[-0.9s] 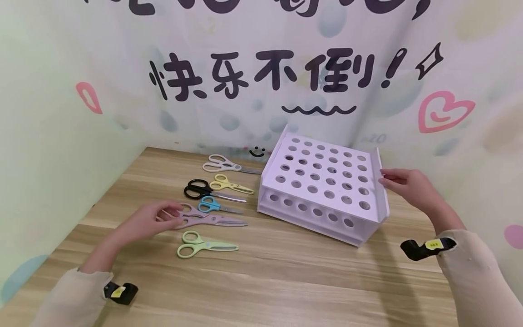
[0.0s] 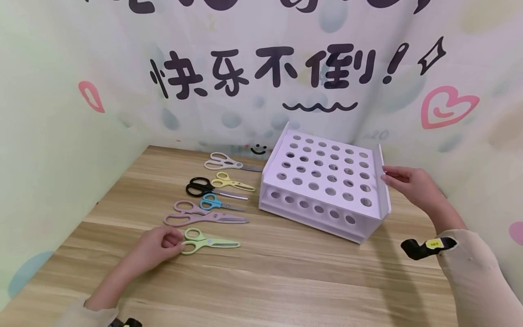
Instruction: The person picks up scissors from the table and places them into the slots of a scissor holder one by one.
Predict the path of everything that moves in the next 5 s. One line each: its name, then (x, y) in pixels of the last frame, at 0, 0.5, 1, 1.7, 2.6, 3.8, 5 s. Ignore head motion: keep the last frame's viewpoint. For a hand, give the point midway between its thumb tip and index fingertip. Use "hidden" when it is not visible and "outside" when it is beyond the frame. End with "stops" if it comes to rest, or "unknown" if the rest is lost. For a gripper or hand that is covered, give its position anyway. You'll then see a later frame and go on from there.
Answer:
light green scissors: (205, 242) (204, 242) (205, 242) (204, 243) (207, 234) (222, 225) (250, 164)
left hand: (185, 244) (186, 249) (187, 250) (186, 249) (190, 233) (207, 216) (239, 146)

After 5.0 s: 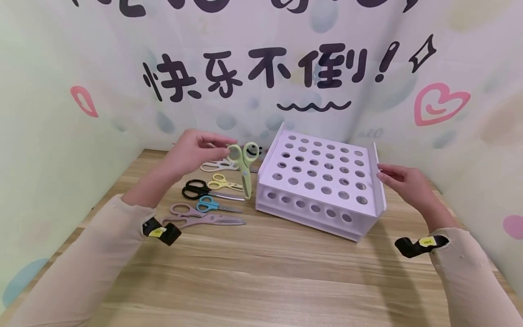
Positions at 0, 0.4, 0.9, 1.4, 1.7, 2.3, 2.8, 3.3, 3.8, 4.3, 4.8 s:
light green scissors: (244, 165) (253, 148) (266, 134) (276, 135) (279, 136) (283, 137) (283, 140) (283, 151) (284, 158) stops
left hand: (233, 147) (243, 128) (256, 111) (267, 115) (270, 117) (273, 117) (275, 120) (276, 133) (277, 143) (277, 148) (277, 149)

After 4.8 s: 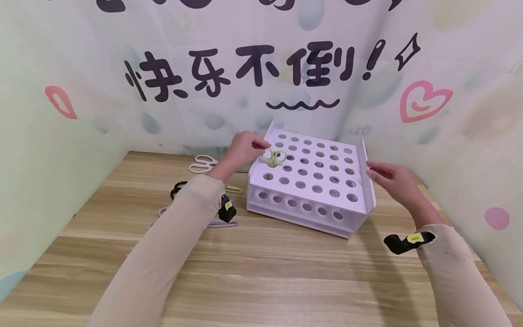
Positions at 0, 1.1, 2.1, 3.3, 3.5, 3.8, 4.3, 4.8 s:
large mauve scissors: (212, 223) (212, 223) (212, 223) (212, 223) (212, 223) (212, 223) (190, 226) (190, 225)
left hand: (267, 149) (241, 141) (191, 161) (157, 208) (158, 215) (159, 222) (157, 229) (157, 229)

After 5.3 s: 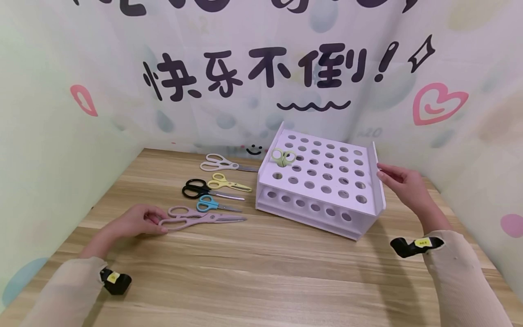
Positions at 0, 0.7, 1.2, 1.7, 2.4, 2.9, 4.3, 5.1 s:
large mauve scissors: (203, 217) (203, 217) (202, 210) (208, 202) (219, 194) (226, 190) (235, 167) (262, 141)
left hand: (168, 225) (165, 224) (166, 210) (172, 195) (191, 176) (203, 169) (219, 128) (247, 90)

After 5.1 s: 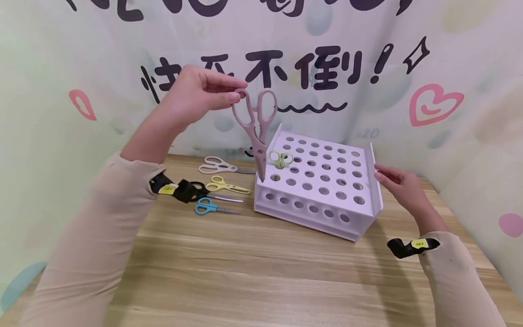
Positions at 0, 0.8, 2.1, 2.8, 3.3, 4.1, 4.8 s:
large mauve scissors: (258, 143) (303, 135) (313, 156) stops
left hand: (242, 93) (291, 87) (311, 117) (313, 125) (311, 124) (270, 120) (225, 142)

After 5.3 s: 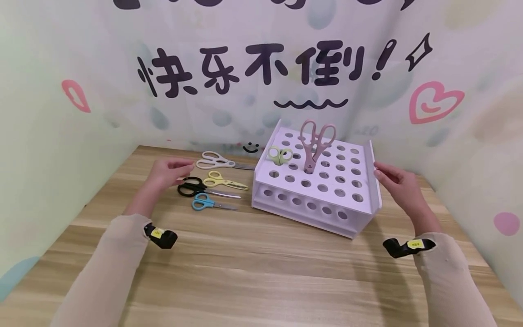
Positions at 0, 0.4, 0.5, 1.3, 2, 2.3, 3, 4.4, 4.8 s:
small blue scissors: (211, 203) (211, 203) (211, 203) (211, 203) (212, 203) (214, 203) (214, 203) (218, 199) (221, 195)
left hand: (193, 165) (187, 185) (187, 189) (197, 203) (197, 205) (198, 206) (197, 206) (205, 187) (210, 182)

